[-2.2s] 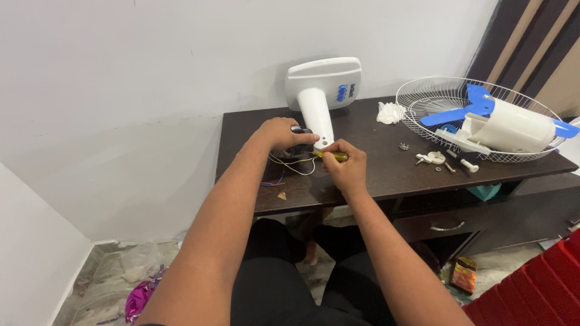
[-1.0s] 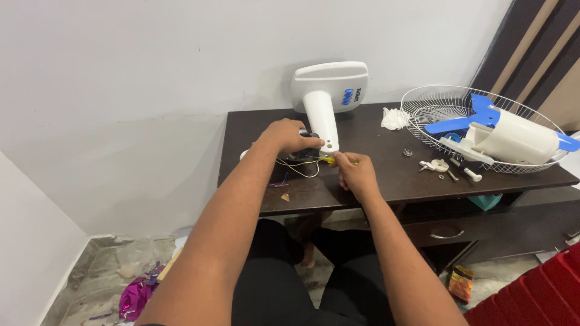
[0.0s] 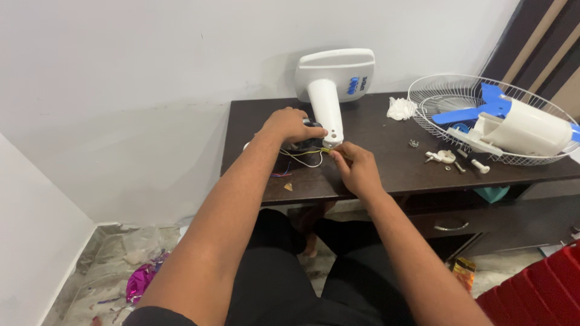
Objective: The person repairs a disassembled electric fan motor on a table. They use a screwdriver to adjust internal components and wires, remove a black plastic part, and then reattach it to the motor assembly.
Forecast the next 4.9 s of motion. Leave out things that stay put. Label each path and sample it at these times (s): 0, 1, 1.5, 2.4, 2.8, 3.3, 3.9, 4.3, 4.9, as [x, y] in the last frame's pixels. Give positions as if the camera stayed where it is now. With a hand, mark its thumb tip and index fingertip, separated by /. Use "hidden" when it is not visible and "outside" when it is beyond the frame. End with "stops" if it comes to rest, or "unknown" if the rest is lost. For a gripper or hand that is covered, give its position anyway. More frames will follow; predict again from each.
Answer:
left hand: [326, 137]/[303, 119] [327, 140]/[304, 128] stops
right hand: [332, 154]/[335, 153] [335, 149]/[330, 165] [329, 154]/[332, 155] [329, 157]/[335, 152] [331, 154]/[336, 152] [332, 153]/[337, 153] [332, 156]/[335, 153] [336, 146]/[340, 154] [335, 150]/[336, 150]

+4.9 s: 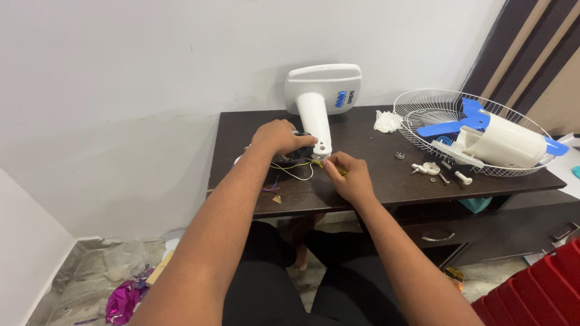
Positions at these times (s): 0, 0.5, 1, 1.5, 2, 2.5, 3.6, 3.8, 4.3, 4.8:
yellow screwdriver: [324, 164] [325, 164] [327, 164] [329, 159] [351, 153] [341, 153] [344, 160] stops
black plastic gearbox housing: [304, 144] [304, 144] [303, 146] [304, 140] [302, 141] [302, 142] [304, 143] [304, 144] [302, 146] [336, 146]
left hand: [315, 145]/[291, 140] [316, 145]/[291, 134] [315, 147]/[292, 139] [317, 142]/[291, 137] [314, 142]/[291, 138] [314, 142]/[291, 138] [312, 125]/[292, 136] [308, 122]/[293, 136] [294, 119]/[287, 130] [293, 125]/[287, 132]
right hand: [324, 161]/[326, 162] [324, 161]/[327, 160] [324, 162]/[325, 162] [324, 161]/[325, 156] [347, 150]/[347, 148] [310, 160]/[316, 156] [304, 157]/[307, 157] [305, 157]/[308, 151] [305, 160]/[308, 155] [329, 154]/[328, 150]

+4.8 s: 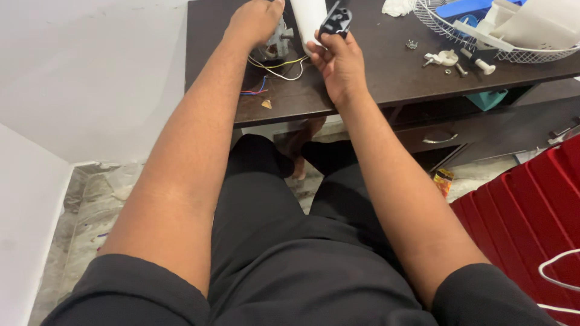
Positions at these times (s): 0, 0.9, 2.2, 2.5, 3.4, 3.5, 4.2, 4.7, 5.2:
black plastic gearbox housing: [335, 23] [330, 12] [328, 132] [310, 154] [299, 152] stops
left hand: outside/[272, 13] outside/[281, 5] [304, 139]/[306, 130] [300, 168]/[303, 153] [296, 162]/[300, 160] [296, 161]/[299, 160] [298, 165]/[298, 164] [302, 166]/[298, 165] [305, 170]/[299, 170]
right hand: [327, 36]/[325, 30] [339, 10]/[331, 16] [327, 150]/[324, 146] [318, 170]/[313, 165] [314, 165]/[314, 160] [312, 166]/[313, 161] [312, 168]/[317, 164] [311, 165]/[315, 161] [313, 167]/[319, 163]

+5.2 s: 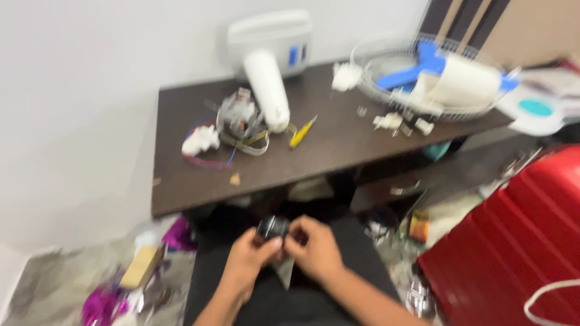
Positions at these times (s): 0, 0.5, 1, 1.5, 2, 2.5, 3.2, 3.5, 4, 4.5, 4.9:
black plastic gearbox housing: [274, 229] [275, 231] [274, 234] [269, 233] [265, 232] [286, 219] [309, 143] stops
left hand: [278, 242]/[272, 244] [280, 244]/[276, 244] [279, 244]/[271, 246] [277, 246]/[270, 245] [272, 243]/[268, 243] [284, 235]/[274, 219] [301, 157]/[301, 138] stops
right hand: [286, 239]/[291, 234] [286, 241]/[292, 237] [282, 243]/[289, 238] [284, 242]/[288, 239] [287, 240]/[290, 240] [299, 225]/[300, 224] [358, 138]/[359, 135] [350, 136]/[353, 128] [341, 159]/[347, 141] [330, 145]/[345, 125] [323, 134]/[345, 117]

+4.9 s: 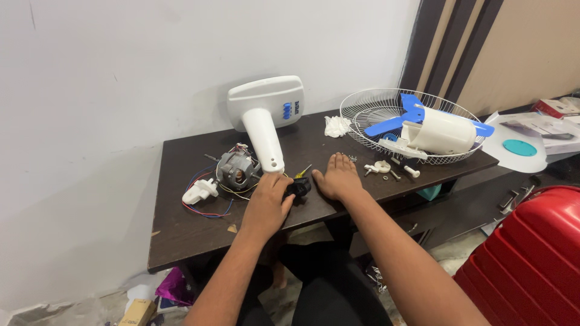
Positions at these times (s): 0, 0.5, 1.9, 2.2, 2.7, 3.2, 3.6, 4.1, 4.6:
black plastic gearbox housing: [299, 187] [299, 188] [302, 189] [310, 192] [381, 178] [370, 173] stops
left hand: [294, 198]/[290, 181] [294, 199]/[290, 182] [293, 200]/[293, 185] [298, 201]/[297, 178] [297, 201]/[292, 183] [295, 207]/[290, 189] [293, 197]/[289, 180] [284, 175]/[273, 152] [227, 147]/[207, 144]
right hand: [315, 170]/[335, 154] [317, 170]/[334, 156] [317, 185]/[317, 167] [311, 195]/[314, 180] [390, 172]/[394, 173] [384, 168]/[389, 175] [315, 157]/[316, 153] [293, 170]/[296, 171] [289, 182]/[296, 171]

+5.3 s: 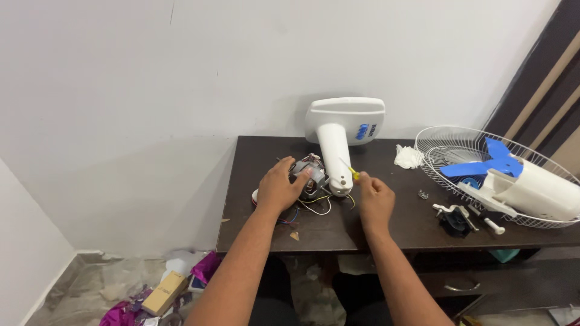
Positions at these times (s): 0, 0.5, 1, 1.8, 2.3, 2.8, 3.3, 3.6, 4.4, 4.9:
yellow screwdriver: [354, 174] [342, 178] [332, 180] [335, 193] [339, 195] [335, 195] stops
left hand: [308, 172]/[291, 162] [312, 173]/[298, 163] [316, 176]/[312, 146] [299, 169]/[308, 157] stops
right hand: [363, 177]/[358, 185] [347, 175]/[340, 182] [331, 185]/[333, 175] [339, 189]/[338, 193] [343, 189]/[343, 190] [339, 189]/[339, 191] [340, 187]/[340, 190] [337, 189]/[339, 189] [334, 194]/[335, 192] [337, 190]/[337, 191]

